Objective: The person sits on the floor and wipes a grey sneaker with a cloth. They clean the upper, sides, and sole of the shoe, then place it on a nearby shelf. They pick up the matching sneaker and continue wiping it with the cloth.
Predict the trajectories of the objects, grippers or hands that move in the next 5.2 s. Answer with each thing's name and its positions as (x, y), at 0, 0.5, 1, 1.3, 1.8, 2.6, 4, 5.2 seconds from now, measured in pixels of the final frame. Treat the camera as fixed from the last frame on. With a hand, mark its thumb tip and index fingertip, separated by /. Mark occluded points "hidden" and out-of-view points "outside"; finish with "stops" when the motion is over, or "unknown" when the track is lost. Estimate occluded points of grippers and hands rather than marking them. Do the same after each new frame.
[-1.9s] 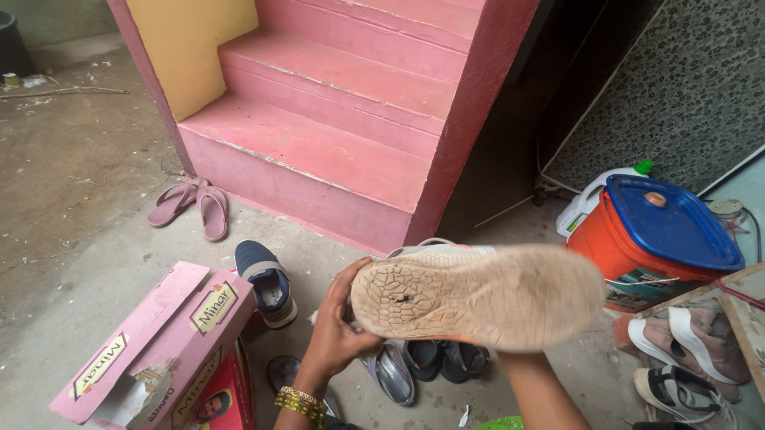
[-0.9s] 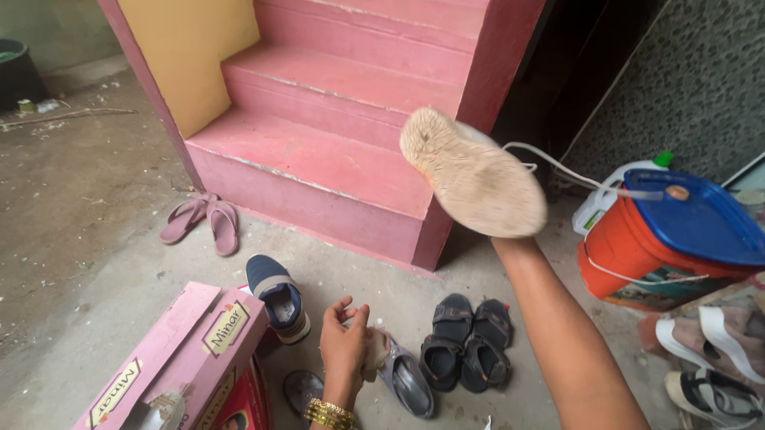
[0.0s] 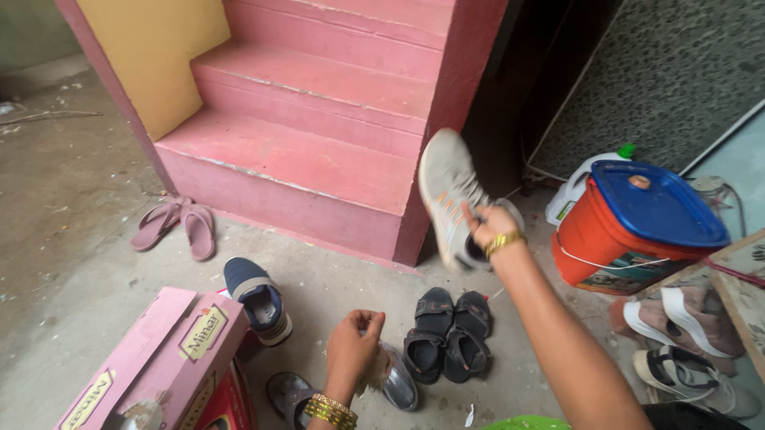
grey sneaker with orange stripes: (455, 201) (399, 270) (413, 267) (436, 278) (433, 282) (449, 280) (446, 275) (385, 266)
frayed pinkish-beige cloth: (374, 368) (405, 393) (366, 359) (344, 340) (352, 373) (424, 381) (444, 379) (356, 353)
left hand: (382, 314)/(375, 320) (422, 334)/(380, 324) (397, 324)/(386, 316) (403, 333)/(394, 311) (402, 330)/(394, 328) (409, 331)/(412, 320) (419, 324)/(420, 330) (399, 327)/(395, 330)
right hand: (480, 207)/(473, 208) (436, 278)/(417, 275) (414, 323)/(409, 318) (402, 328)/(400, 316) (415, 325)/(412, 314) (492, 334)/(461, 316) (468, 375)/(470, 356) (420, 339)/(421, 309)

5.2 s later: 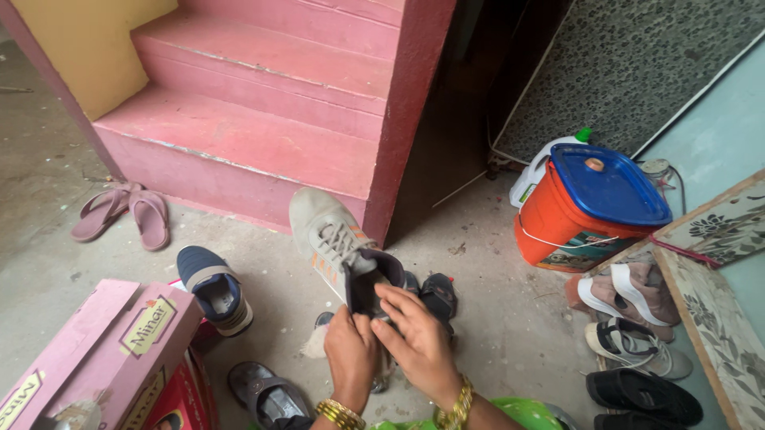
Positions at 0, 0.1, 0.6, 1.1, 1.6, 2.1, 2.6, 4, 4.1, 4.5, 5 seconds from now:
grey sneaker with orange stripes: (344, 253) (356, 256) (394, 260) (399, 278) (388, 279) (385, 285) (399, 291) (381, 313) (377, 321) (419, 293) (394, 306)
frayed pinkish-beige cloth: (316, 343) (328, 355) (411, 382) (380, 352) (364, 354) (348, 312) (354, 345) (334, 288) (327, 296) (392, 338) (352, 305)
left hand: (360, 315)/(357, 318) (370, 320)/(365, 319) (401, 339)/(394, 336) (382, 348)/(364, 315) (348, 351)/(350, 337) (332, 308)/(320, 299) (396, 328)/(388, 314) (334, 295)/(327, 305) (323, 290)/(319, 302) (385, 326)/(380, 337) (346, 298)/(346, 308)
right hand: (377, 327)/(379, 296) (378, 314)/(381, 285) (412, 283)/(407, 281) (424, 287)/(414, 278) (417, 278)/(401, 272) (414, 275)/(394, 272) (426, 290)/(413, 284) (405, 304)/(386, 296) (404, 308)/(381, 300) (449, 282)/(428, 272) (427, 296)/(406, 288)

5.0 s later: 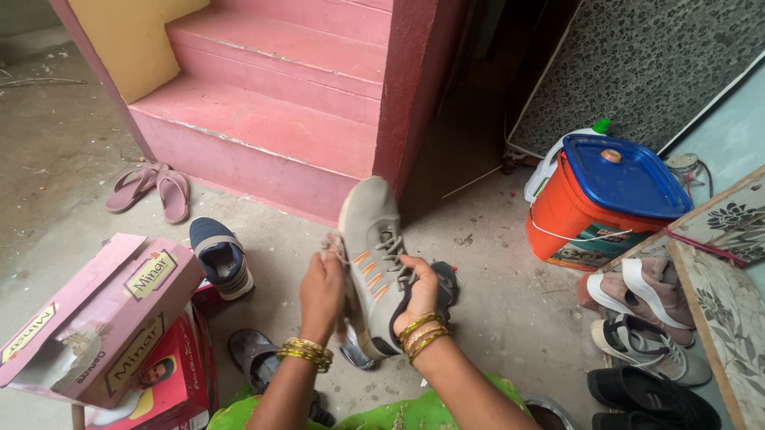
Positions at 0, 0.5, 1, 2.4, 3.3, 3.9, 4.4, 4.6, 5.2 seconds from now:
grey sneaker with orange stripes: (375, 263) (410, 248) (375, 267) (388, 265) (407, 249) (425, 246) (425, 248) (425, 249) (385, 239)
frayed pinkish-beige cloth: (339, 263) (382, 325) (336, 270) (350, 265) (366, 296) (355, 283) (319, 257) (322, 257) (370, 304)
left hand: (333, 254)/(335, 266) (375, 291)/(368, 302) (333, 257)/(329, 267) (348, 258)/(343, 266) (355, 259)/(361, 281) (344, 249)/(353, 257) (298, 247)/(323, 241) (299, 249)/(317, 247) (381, 267)/(394, 277)
right hand: (407, 254)/(389, 247) (437, 241)/(418, 233) (406, 256)/(390, 252) (411, 254)/(395, 249) (442, 235)/(427, 229) (459, 231)/(446, 224) (458, 234)/(444, 227) (458, 234)/(442, 227) (403, 246)/(390, 243)

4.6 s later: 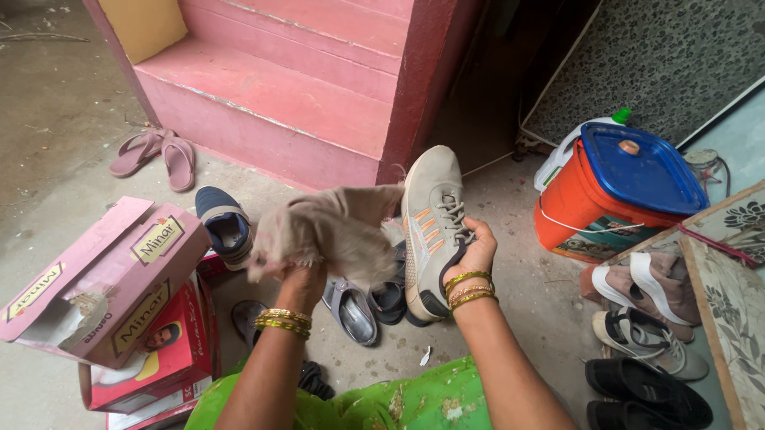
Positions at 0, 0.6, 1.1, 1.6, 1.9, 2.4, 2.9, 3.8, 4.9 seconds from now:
grey sneaker with orange stripes: (434, 229) (394, 217) (363, 233) (386, 238) (373, 247) (371, 264) (396, 254) (393, 264) (397, 259)
frayed pinkish-beige cloth: (327, 232) (374, 281) (319, 252) (329, 262) (324, 247) (268, 241) (331, 253) (283, 245) (293, 252)
left hand: (304, 223)/(322, 222) (388, 245)/(400, 256) (321, 218)/(339, 229) (351, 229)/(366, 234) (331, 224)/(342, 225) (275, 213)/(283, 205) (356, 231)/(371, 232) (303, 215)/(316, 217) (331, 220)/(350, 223)
right hand: (469, 216)/(452, 208) (413, 225)/(399, 221) (363, 258)/(356, 268) (373, 256)/(373, 272) (355, 268)/(357, 269) (329, 295)/(332, 287) (364, 284)/(369, 283) (354, 304)/(355, 288) (359, 284)/(363, 284)

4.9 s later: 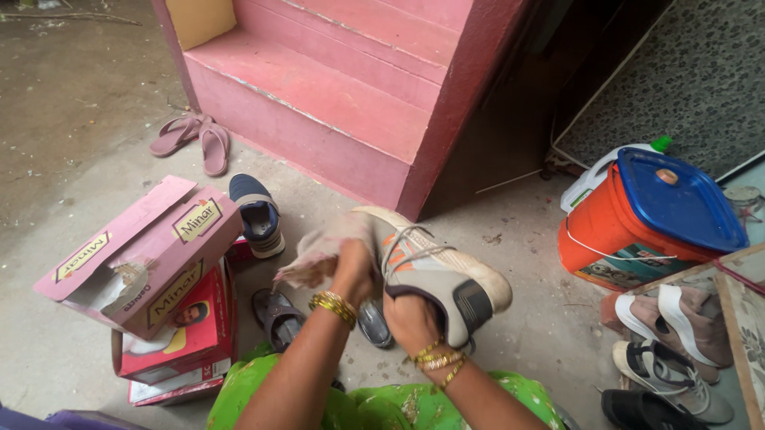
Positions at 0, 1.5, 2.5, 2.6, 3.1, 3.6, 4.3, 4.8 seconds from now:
grey sneaker with orange stripes: (426, 265) (424, 261) (413, 253) (407, 253) (398, 269) (409, 238) (407, 234) (389, 259)
frayed pinkish-beige cloth: (325, 248) (363, 233) (361, 229) (353, 226) (305, 231) (368, 243) (367, 249) (281, 242)
left hand: (365, 221)/(382, 225) (375, 223)/(390, 223) (372, 219)/(385, 223) (360, 217)/(374, 216) (324, 208)/(338, 215) (372, 246)/(386, 251) (373, 253)/(388, 258) (342, 234)/(358, 241)
right hand: (386, 286)/(389, 287) (384, 278)/(386, 273) (377, 274)/(377, 263) (372, 275)/(372, 268) (375, 283)/(371, 285) (419, 248)/(407, 236) (418, 243)/(406, 234) (397, 267)/(382, 259)

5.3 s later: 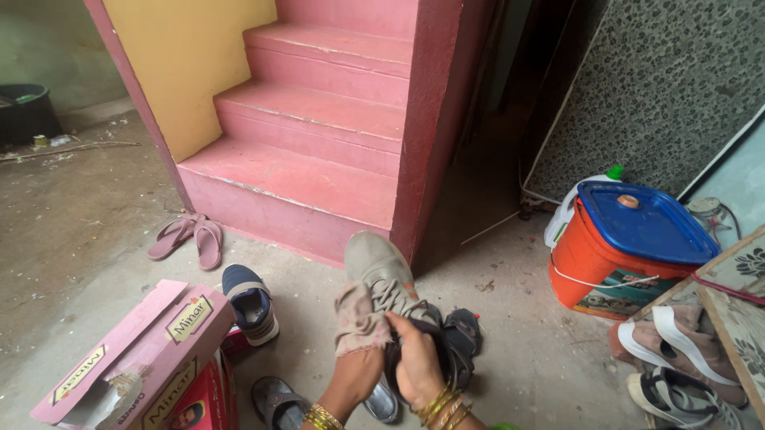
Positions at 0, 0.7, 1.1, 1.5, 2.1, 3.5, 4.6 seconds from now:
grey sneaker with orange stripes: (391, 299) (398, 302) (385, 304) (409, 300) (389, 306) (410, 295) (401, 288)
frayed pinkish-beige cloth: (359, 320) (362, 320) (319, 303) (373, 317) (327, 301) (385, 318) (385, 323)
left hand: (377, 344)/(380, 345) (377, 353)/(379, 348) (355, 319)/(360, 316) (391, 350)/(394, 345) (366, 320)/(369, 319) (400, 348)/(405, 336) (402, 356)/(405, 346)
right hand: (395, 317)/(383, 315) (402, 309)/(391, 309) (378, 326)/(365, 332) (406, 302)/(392, 308) (386, 317)/(370, 321) (423, 286)/(400, 304) (415, 292)/(389, 312)

